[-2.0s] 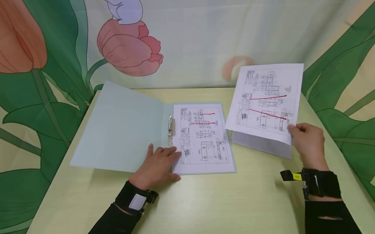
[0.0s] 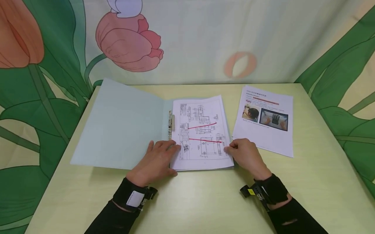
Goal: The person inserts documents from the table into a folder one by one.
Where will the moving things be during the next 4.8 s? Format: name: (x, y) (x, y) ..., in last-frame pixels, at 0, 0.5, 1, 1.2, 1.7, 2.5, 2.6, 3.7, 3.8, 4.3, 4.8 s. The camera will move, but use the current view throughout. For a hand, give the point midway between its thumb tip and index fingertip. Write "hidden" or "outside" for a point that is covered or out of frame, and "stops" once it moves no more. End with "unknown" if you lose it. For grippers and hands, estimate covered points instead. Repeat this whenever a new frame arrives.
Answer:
instruction sheet with red highlights and two small photos: (265, 119) (265, 119) (265, 119) (265, 119) (265, 119) (265, 119) (265, 119) (265, 118) (266, 118) (270, 118) (277, 104)
right hand: (225, 150) (225, 150) (229, 150) (228, 150) (226, 149) (225, 147) (225, 147) (281, 138) (283, 137) (292, 137) (298, 125)

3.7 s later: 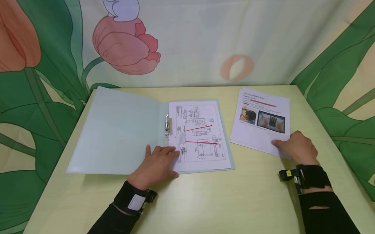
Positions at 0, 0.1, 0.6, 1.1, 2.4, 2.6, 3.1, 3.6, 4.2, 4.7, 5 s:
instruction sheet with red highlights and two small photos: (262, 122) (263, 122) (267, 121) (274, 108) (200, 134) stops
left hand: (179, 162) (179, 162) (179, 162) (179, 162) (169, 153) (169, 153) (169, 153) (170, 154) (171, 158) stops
right hand: (278, 141) (281, 141) (289, 140) (295, 128) (225, 147) (222, 147) (220, 147) (220, 147) (230, 142) (279, 137) (279, 143)

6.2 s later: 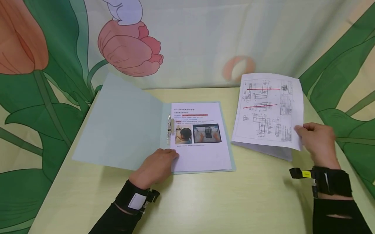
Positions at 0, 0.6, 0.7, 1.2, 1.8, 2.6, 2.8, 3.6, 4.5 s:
technical drawing sheet with two near-parallel red lines: (269, 110) (217, 127) (214, 132) (211, 134) (199, 134) stops
sheet with two large photos: hidden (264, 123) (264, 123) (264, 123) (264, 123) (264, 123) (264, 123) (262, 123) (270, 118)
right hand: (291, 126) (240, 140) (236, 143) (233, 144) (223, 145) (229, 143) (249, 137) (283, 141) (296, 129)

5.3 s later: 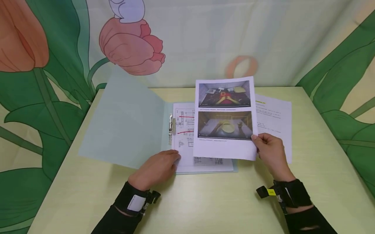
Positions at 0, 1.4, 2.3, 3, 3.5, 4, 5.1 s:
sheet with two large photos: (225, 119) (206, 135) (200, 135) stops
right hand: (250, 137) (231, 146) (224, 147) (255, 137) (281, 145) (281, 145) (290, 145)

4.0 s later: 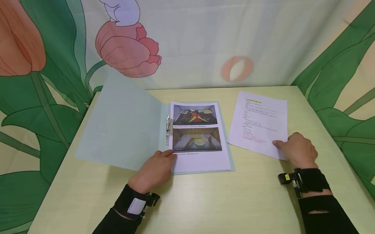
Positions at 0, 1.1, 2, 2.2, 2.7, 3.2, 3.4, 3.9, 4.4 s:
text sheet with yellow-highlighted heading: (260, 124) (265, 123) (268, 108) (262, 109) (232, 125) (206, 134) (203, 134) (199, 134) (196, 135)
left hand: (172, 159) (172, 160) (172, 159) (173, 158) (172, 158) (173, 158) (172, 157) (169, 149) (169, 148)
right hand: (277, 143) (286, 143) (291, 128) (285, 129) (256, 139) (230, 145) (226, 145) (222, 146) (220, 147)

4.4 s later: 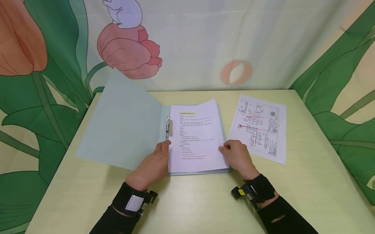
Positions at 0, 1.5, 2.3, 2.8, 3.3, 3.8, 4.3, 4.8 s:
technical drawing sheet with short and long red lines: (258, 127) (264, 125) (260, 126) (260, 124) (265, 116) (266, 102) (222, 118) (207, 131)
left hand: (169, 149) (173, 159) (172, 159) (173, 158) (173, 159) (172, 159) (173, 159) (172, 155)
right hand: (219, 148) (271, 144) (273, 146) (276, 142) (280, 136) (274, 130) (242, 141) (230, 149)

